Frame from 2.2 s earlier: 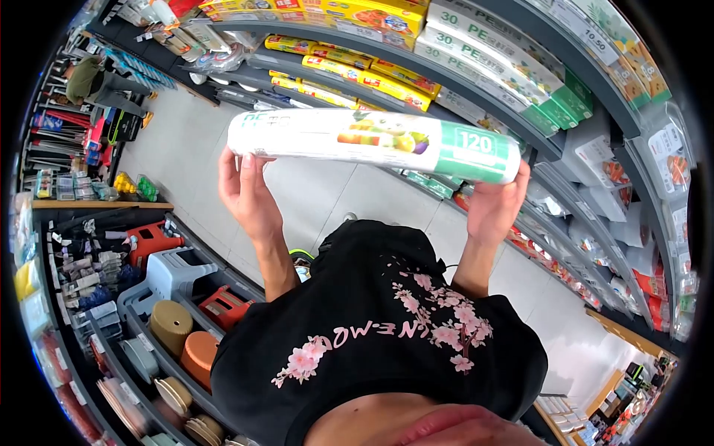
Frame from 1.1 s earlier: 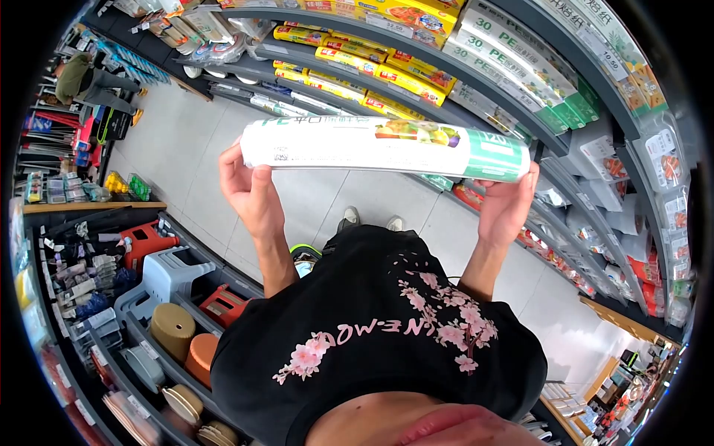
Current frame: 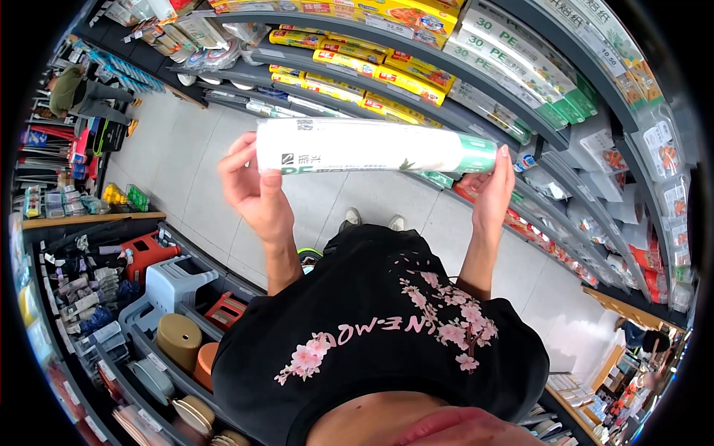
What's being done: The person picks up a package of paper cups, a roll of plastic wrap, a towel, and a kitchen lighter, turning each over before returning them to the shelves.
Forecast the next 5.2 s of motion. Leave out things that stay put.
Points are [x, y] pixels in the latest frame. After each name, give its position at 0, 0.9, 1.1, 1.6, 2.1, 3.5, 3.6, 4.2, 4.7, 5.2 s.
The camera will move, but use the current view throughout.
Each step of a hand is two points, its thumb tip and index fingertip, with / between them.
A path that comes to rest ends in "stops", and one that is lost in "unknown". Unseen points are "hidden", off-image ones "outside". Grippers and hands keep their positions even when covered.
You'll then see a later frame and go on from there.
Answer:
white and green plastic wrap roll: [377, 147] [395, 111] [403, 107] [388, 134] [433, 147] [489, 128] stops
left hand: [272, 168]/[252, 147] [285, 116]/[275, 95] [292, 100]/[288, 84] [301, 108]/[300, 95] [364, 116]/[359, 104] [469, 119]/[457, 95] [466, 119]/[458, 96] [461, 126]/[468, 102] [456, 128]/[469, 104] [462, 147]/[453, 121]
right hand: [505, 149]/[484, 154] [507, 142]/[499, 137] [500, 157]/[514, 140] [463, 176]/[474, 172] [499, 188]/[506, 187] [519, 158]/[530, 153] [517, 158]/[529, 152] [514, 156]/[527, 151] [492, 151]/[511, 132] [467, 146]/[481, 121]

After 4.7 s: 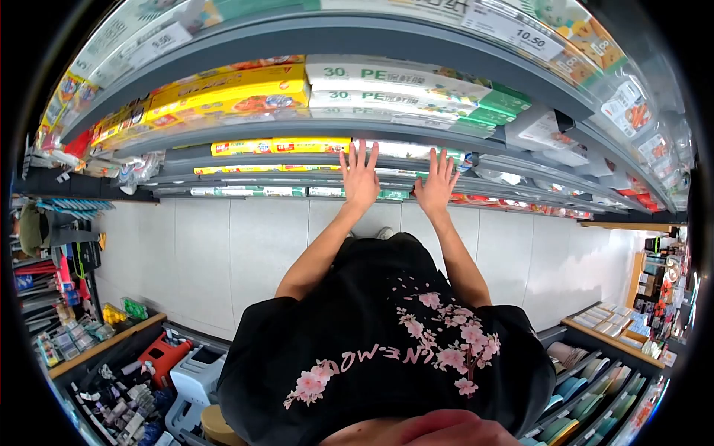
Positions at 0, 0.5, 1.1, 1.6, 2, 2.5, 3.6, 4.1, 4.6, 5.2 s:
pack of clear disposable cups: hidden hidden [354, 354] [354, 354] [354, 354] [356, 355] [361, 440] outside outside outside
left hand: [372, 174]/[376, 144] [380, 205]/[361, 179] [383, 352]/[321, 343] [339, 403]/[306, 401] [335, 398]/[334, 393] [374, 353]/[387, 354] outside outside outside outside
right hand: [422, 179]/[435, 151] [386, 198]/[393, 163] [381, 355]/[316, 332] [342, 408]/[299, 395] [332, 400]/[326, 397] [343, 361]/[333, 356] [338, 430]/outside outside outside outside

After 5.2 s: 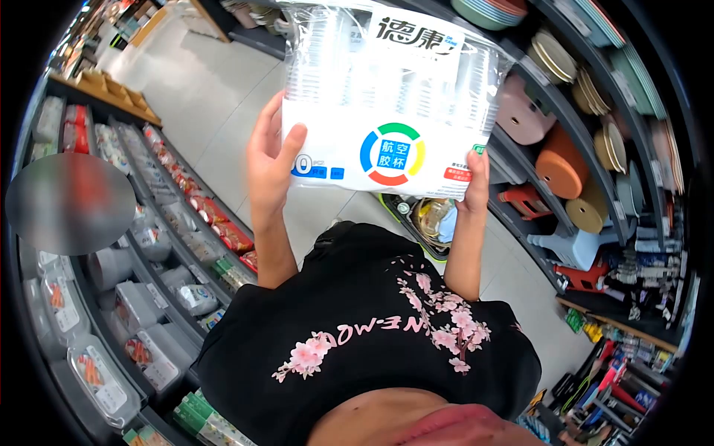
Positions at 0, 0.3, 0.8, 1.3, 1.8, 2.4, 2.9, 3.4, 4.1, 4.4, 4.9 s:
pack of clear disposable cups: [390, 103] [276, 103] [199, 98] [243, 50] [317, 10] [308, 2] [212, 34] [137, 102] [137, 79] [141, 53] [144, 40]
left hand: [303, 123]/[290, 93] [203, 148]/[194, 124] [219, 146]/[188, 117] [199, 90]/[211, 68] [259, 30]/[256, 27] [251, 21]/[243, 18] [179, 77]/[172, 74] [114, 149]/[114, 142] [119, 113]/[116, 115] [129, 81]/[123, 82] [123, 71]/[125, 70]
right hand: [468, 151]/[461, 128] [360, 127]/[361, 104] [216, 168]/[225, 93] [322, 36]/[340, 15] [382, 21]/[384, 11] [371, 14]/[371, 6] [264, 13]/[266, 2] [155, 54]/[152, 44] [158, 46]/[160, 47] [164, 27]/[162, 30] [164, 19]/[158, 16]

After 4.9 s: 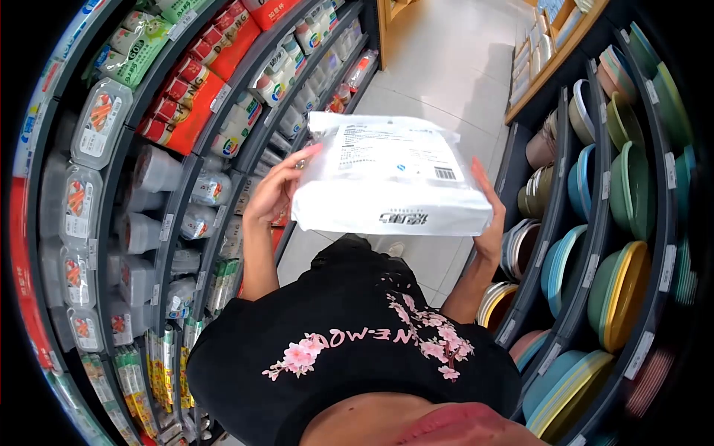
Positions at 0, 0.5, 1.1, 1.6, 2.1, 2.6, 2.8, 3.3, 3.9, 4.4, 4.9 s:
pack of clear disposable cups: [390, 175] [384, 91] [376, 38] [423, 11] [422, 6] outside outside [406, 5] [411, 12] [414, 37] [420, 40]
left hand: [299, 167]/[315, 151] [324, 111]/[310, 79] [331, 57]/[313, 39] [407, 21]/[364, 5] [443, 5]/outside [428, 5]/outside [443, 7]/outside [462, 12]/outside [360, 26]/[360, 27] [384, 42]/[381, 47] [393, 42]/[391, 50]
right hand: [456, 202]/[473, 166] [470, 112]/[461, 95] [438, 45]/[439, 35] [475, 24]/[467, 16] [459, 11]/[443, 16] [424, 6]/[411, 6] outside/[417, 1] [459, 6]/[429, 7] [459, 11]/[434, 12] [451, 28]/[443, 34] [453, 31]/[446, 39]

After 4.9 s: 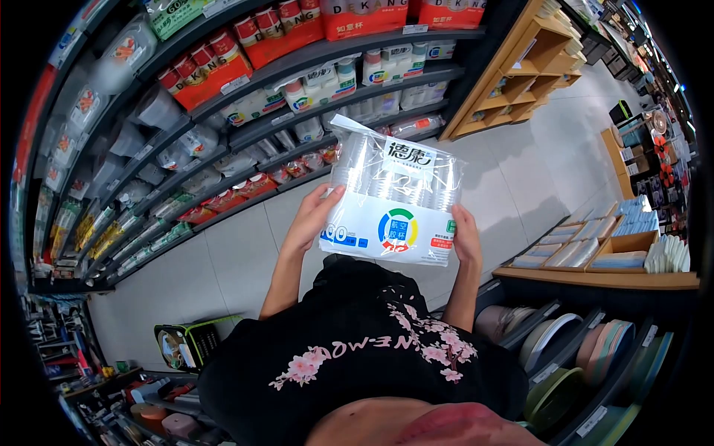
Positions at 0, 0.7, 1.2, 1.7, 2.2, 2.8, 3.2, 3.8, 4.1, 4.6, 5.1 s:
pack of clear disposable cups: [394, 194] [448, 194] [478, 164] [471, 93] [432, 72] [385, 75] [356, 75] [367, 77] [371, 75] [419, 74] [449, 72]
white pack of paper cups: [320, 86] [320, 86] [320, 86] [320, 86] [320, 86] [318, 92] [313, 96] [265, 115] [266, 121] [265, 112] [265, 112]
white pack of paper cups: [394, 65] [394, 65] [394, 65] [394, 65] [394, 65] [394, 65] [394, 65] [394, 65] [394, 65] [394, 65] [375, 75]
left hand: [339, 188]/[345, 186] [399, 206]/[397, 188] [431, 178]/[426, 160] [432, 103]/[424, 95] [399, 89]/[390, 82] [300, 93]/[283, 96] [298, 91]/[291, 92] [240, 118]/[235, 120] [246, 128]/[239, 129] [382, 65]/[365, 57] [357, 70]/[345, 67]
right hand: [453, 205]/[441, 205] [485, 224]/[489, 204] [504, 186]/[513, 167] [491, 106]/[494, 99] [451, 78]/[450, 70] [404, 77]/[404, 71] [371, 77]/[375, 70] [381, 79]/[387, 71] [386, 79]/[391, 70] [434, 78]/[436, 71] [465, 81]/[464, 73]

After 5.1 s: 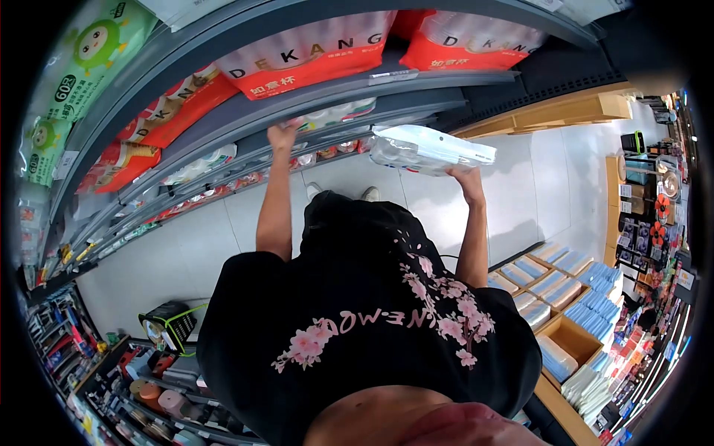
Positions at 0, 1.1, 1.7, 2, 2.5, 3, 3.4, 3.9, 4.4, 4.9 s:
pack of clear disposable cups: [431, 151] [378, 130] [410, 98] [411, 100] [437, 94] [433, 92] [433, 92] [433, 92] hidden hidden
white pack of paper cups: [331, 114] [273, 131] [273, 131] [273, 131] [273, 131] [273, 131] [273, 131] [273, 131] [273, 131] hidden
left hand: [301, 121]/[285, 113] [341, 158]/[321, 130] [379, 110]/[361, 101] [387, 106]/[368, 96] [421, 103]/[413, 98] [416, 144]/[403, 125] [316, 243]/[272, 212] [248, 345]/[207, 306] [213, 354]/[191, 338] unknown
right hand: [449, 172]/[455, 152] [405, 139]/[414, 119] [433, 102]/[437, 91] [438, 91]/[442, 78] [461, 88]/[469, 81] [438, 123]/[433, 109] [313, 247]/[276, 206] [248, 344]/[207, 305] [213, 359]/[189, 337] [172, 383]/[162, 373]

